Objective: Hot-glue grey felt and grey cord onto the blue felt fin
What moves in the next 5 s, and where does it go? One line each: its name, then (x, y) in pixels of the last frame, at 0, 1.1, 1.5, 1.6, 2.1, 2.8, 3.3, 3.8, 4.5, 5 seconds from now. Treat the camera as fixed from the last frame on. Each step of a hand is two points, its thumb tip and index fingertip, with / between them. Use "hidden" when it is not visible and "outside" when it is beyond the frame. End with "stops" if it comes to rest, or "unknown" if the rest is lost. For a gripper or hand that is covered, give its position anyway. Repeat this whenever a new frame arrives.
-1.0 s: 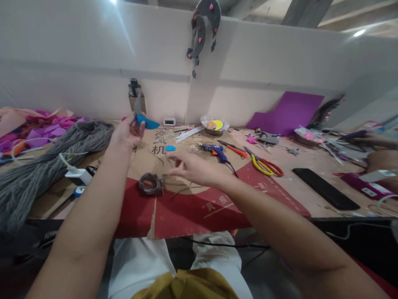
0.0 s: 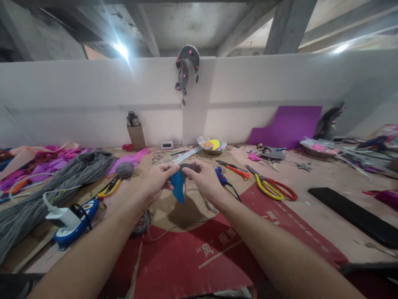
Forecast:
blue crescent fin partly wrapped in grey cord: (180, 173) (180, 174) (178, 176) (180, 176) (181, 173) (182, 173) (182, 167) (171, 159) (151, 152) (156, 152)
left hand: (181, 165)/(181, 172) (183, 168)/(182, 171) (182, 168)/(180, 171) (183, 168)/(180, 173) (183, 170)/(184, 169) (185, 173)/(189, 171) (182, 168)/(183, 168) (170, 160)/(172, 159) (151, 153)/(151, 152) (155, 153)/(156, 153)
right hand: (182, 168)/(185, 171) (183, 170)/(187, 174) (183, 168)/(185, 171) (184, 167)/(186, 171) (185, 164)/(188, 171) (187, 163)/(187, 168) (198, 153)/(186, 162) (181, 171)/(178, 171) (175, 184)/(175, 191) (210, 166)/(215, 175)

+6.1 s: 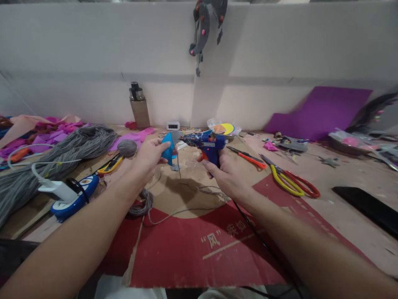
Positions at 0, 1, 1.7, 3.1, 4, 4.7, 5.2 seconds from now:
blue crescent fin partly wrapped in grey cord: (170, 145) (174, 144) (176, 146) (180, 147) (175, 146) (176, 145) (180, 149)
blue hot glue gun: (210, 145) (202, 152) (206, 150) (213, 145) (204, 153) (205, 154) (209, 150)
left hand: (172, 143)/(172, 145) (175, 146)/(177, 146) (178, 148)/(181, 148) (179, 150)/(181, 151) (176, 149)/(178, 149) (176, 148)/(178, 148) (181, 151)/(182, 153)

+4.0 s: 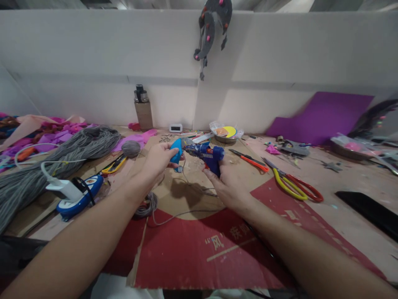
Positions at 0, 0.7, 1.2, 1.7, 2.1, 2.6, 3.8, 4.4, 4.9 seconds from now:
blue crescent fin partly wrapped in grey cord: (179, 148) (180, 146) (184, 150) (188, 152) (184, 146) (177, 142) (191, 157) (195, 161) (197, 161)
blue hot glue gun: (210, 154) (210, 156) (214, 152) (224, 157) (230, 161) stops
left hand: (180, 150)/(182, 150) (180, 149)/(183, 149) (185, 152)/(186, 155) (186, 154)/(187, 156) (183, 149)/(185, 149) (178, 144)/(180, 144) (191, 160)/(191, 162) (194, 164)/(194, 166) (198, 167)/(198, 168)

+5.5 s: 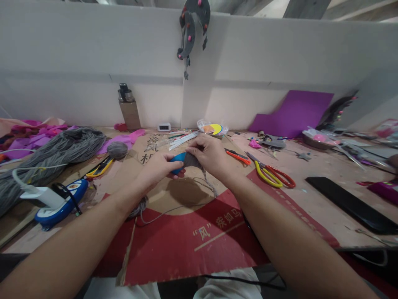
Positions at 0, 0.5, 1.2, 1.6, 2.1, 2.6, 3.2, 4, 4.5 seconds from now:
left hand: (185, 165)/(185, 168) (187, 165)/(185, 168) (183, 161)/(182, 165) (180, 157)/(185, 157) (178, 160)/(185, 158) (178, 160)/(187, 159) (178, 156)/(180, 158) (184, 162)/(181, 162) (181, 163)/(180, 161)
right hand: (187, 147)/(189, 152) (188, 147)/(190, 152) (189, 146)/(192, 152) (188, 152)/(191, 155) (186, 158)/(190, 159) (183, 162)/(190, 161) (183, 150)/(183, 159) (181, 157)/(185, 164) (180, 155)/(183, 163)

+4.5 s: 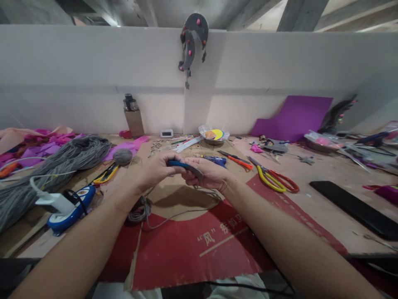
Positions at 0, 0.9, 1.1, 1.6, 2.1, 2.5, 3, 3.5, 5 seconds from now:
blue crescent fin partly wrapped in grey cord: (185, 166) (183, 155) (178, 152) (173, 148) (175, 149) (158, 143) (154, 141) (160, 144) (164, 150)
blue hot glue gun: (218, 161) (218, 161) (218, 161) (218, 161) (218, 161) (218, 161) (218, 161) (214, 161) (196, 160)
left hand: (185, 169)/(184, 167) (185, 157)/(181, 163) (183, 156)/(180, 161) (175, 149)/(173, 151) (178, 153)/(175, 151) (161, 146)/(158, 146) (157, 144)/(153, 143) (164, 147)/(162, 146) (169, 152)/(165, 152)
right hand: (184, 162)/(187, 169) (183, 162)/(191, 164) (185, 160)/(189, 162) (180, 160)/(188, 163) (185, 154)/(194, 162) (180, 168)/(179, 174) (206, 170)/(207, 177) (215, 165)/(218, 166) (198, 169)/(194, 160)

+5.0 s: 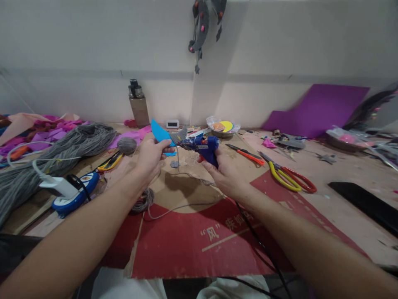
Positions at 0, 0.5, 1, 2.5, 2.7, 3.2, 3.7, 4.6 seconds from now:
left hand: (173, 141)/(169, 141) (173, 141)/(170, 141) (174, 141)/(171, 141) (177, 142)/(174, 142) (178, 143)/(176, 143) (178, 144)/(175, 145) (181, 146)/(179, 147) (178, 144)/(175, 145)

